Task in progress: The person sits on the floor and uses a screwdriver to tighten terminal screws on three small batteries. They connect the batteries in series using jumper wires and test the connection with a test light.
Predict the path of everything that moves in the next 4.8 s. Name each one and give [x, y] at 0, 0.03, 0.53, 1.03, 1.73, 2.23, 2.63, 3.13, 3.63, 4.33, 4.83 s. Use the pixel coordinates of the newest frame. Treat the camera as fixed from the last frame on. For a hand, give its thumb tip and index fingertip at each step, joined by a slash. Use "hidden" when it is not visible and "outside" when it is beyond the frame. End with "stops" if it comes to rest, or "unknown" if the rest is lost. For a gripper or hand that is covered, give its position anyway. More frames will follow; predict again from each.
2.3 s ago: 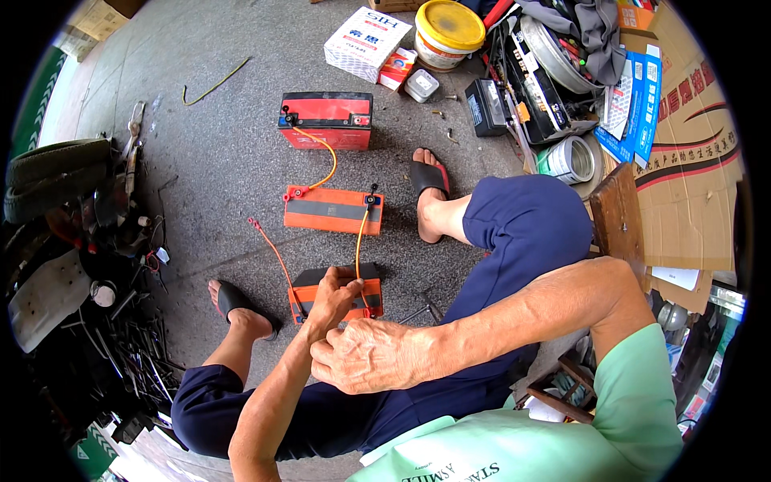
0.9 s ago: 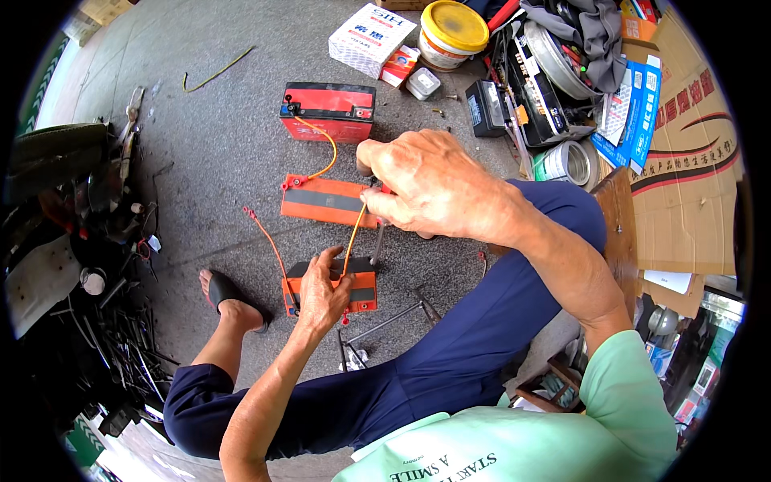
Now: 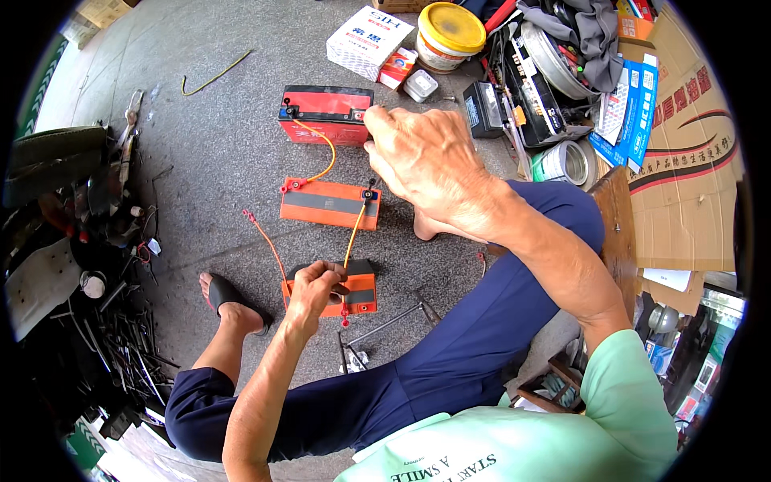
orange jumper wire with black and red ends: [348, 253] [349, 253] [349, 251] [349, 251] [350, 254] [354, 253] [353, 255] [357, 258] [359, 259] [368, 260] [369, 261]
left hand: [337, 274]/[344, 274] [335, 271]/[343, 273] [333, 268]/[333, 276] [338, 274]/[339, 276] [350, 280]/[352, 292] [357, 269]/[361, 284] [354, 260]/[362, 271] [357, 265]/[366, 274] [358, 272]/[367, 274] [372, 276]/[379, 276] [374, 276]/[381, 278]
right hand: [383, 148]/[388, 126] [381, 150]/[386, 128] [367, 157]/[376, 140] [366, 149]/[381, 137] [378, 203]/[377, 190] [414, 173]/[421, 167] [381, 193]/[384, 188] [366, 178]/[377, 172] [371, 165]/[377, 155] [367, 174]/[364, 144] [369, 170]/[366, 147]

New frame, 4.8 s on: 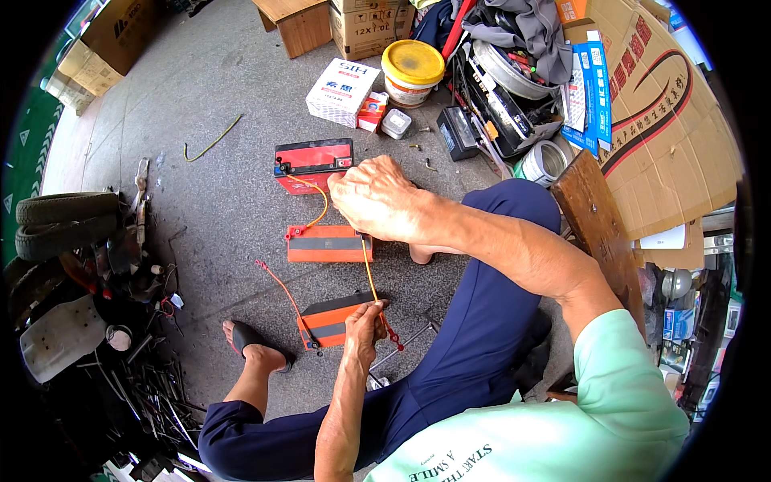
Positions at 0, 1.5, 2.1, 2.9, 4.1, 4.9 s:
orange jumper wire with black and red ends: [372, 289] [388, 295] [384, 294] [380, 293] [355, 312] [278, 356]
small metal terminal screw: hidden hidden hidden hidden [336, 249] [273, 264]
left hand: [379, 303]/[386, 304] [373, 256]/[376, 260] [372, 256]/[371, 253] [374, 257]/[374, 255] [343, 269]/[348, 267] [271, 283]/[267, 269]
right hand: [351, 209]/[346, 190] [346, 210]/[342, 190] [350, 210]/[348, 188] [345, 210]/[341, 190] [332, 213]/[340, 200] [244, 194]/[280, 188]

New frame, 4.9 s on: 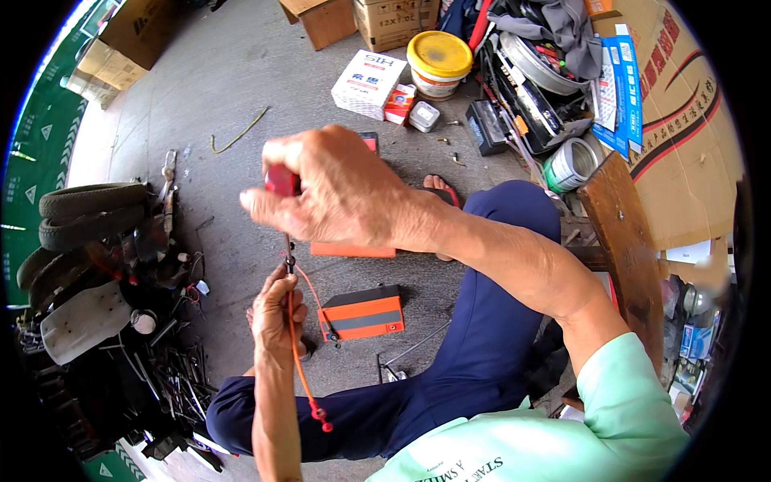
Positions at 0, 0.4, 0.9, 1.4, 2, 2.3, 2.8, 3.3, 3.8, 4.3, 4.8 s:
red-handled screwdriver: [286, 211] [282, 178] [291, 195] [297, 193] [291, 201] [326, 188] [298, 264] [304, 234] [311, 200] [638, 149] [633, 208]
orange jumper wire with black and red ends: [295, 348] [279, 353] [284, 362] [281, 366] [280, 363] [270, 360] [285, 349] [297, 318] [295, 307] [285, 321] [290, 320]
small metal terminal screw: [290, 261] [249, 263] [242, 285] [255, 283] [256, 287] [242, 282] [269, 270] [275, 236] [284, 196] hidden hidden
left hand: [291, 278]/[288, 264] [263, 284]/[260, 266] [262, 304]/[256, 284] [243, 301]/[255, 286] [244, 295]/[248, 294] [234, 291]/[240, 295] [253, 276]/[263, 281] [234, 270]/[265, 247] [233, 270]/[265, 255] [225, 271]/[259, 266] [228, 274]/[252, 269]
right hand: [256, 200]/[293, 192] [270, 119]/[304, 152] [312, 99]/[326, 131] [324, 94]/[334, 128] [317, 98]/[324, 134] [325, 97]/[341, 126] [270, 280]/[266, 266] [293, 288]/[275, 279] [288, 206]/[286, 194] [624, 146]/[626, 141] [618, 207]/[621, 202]

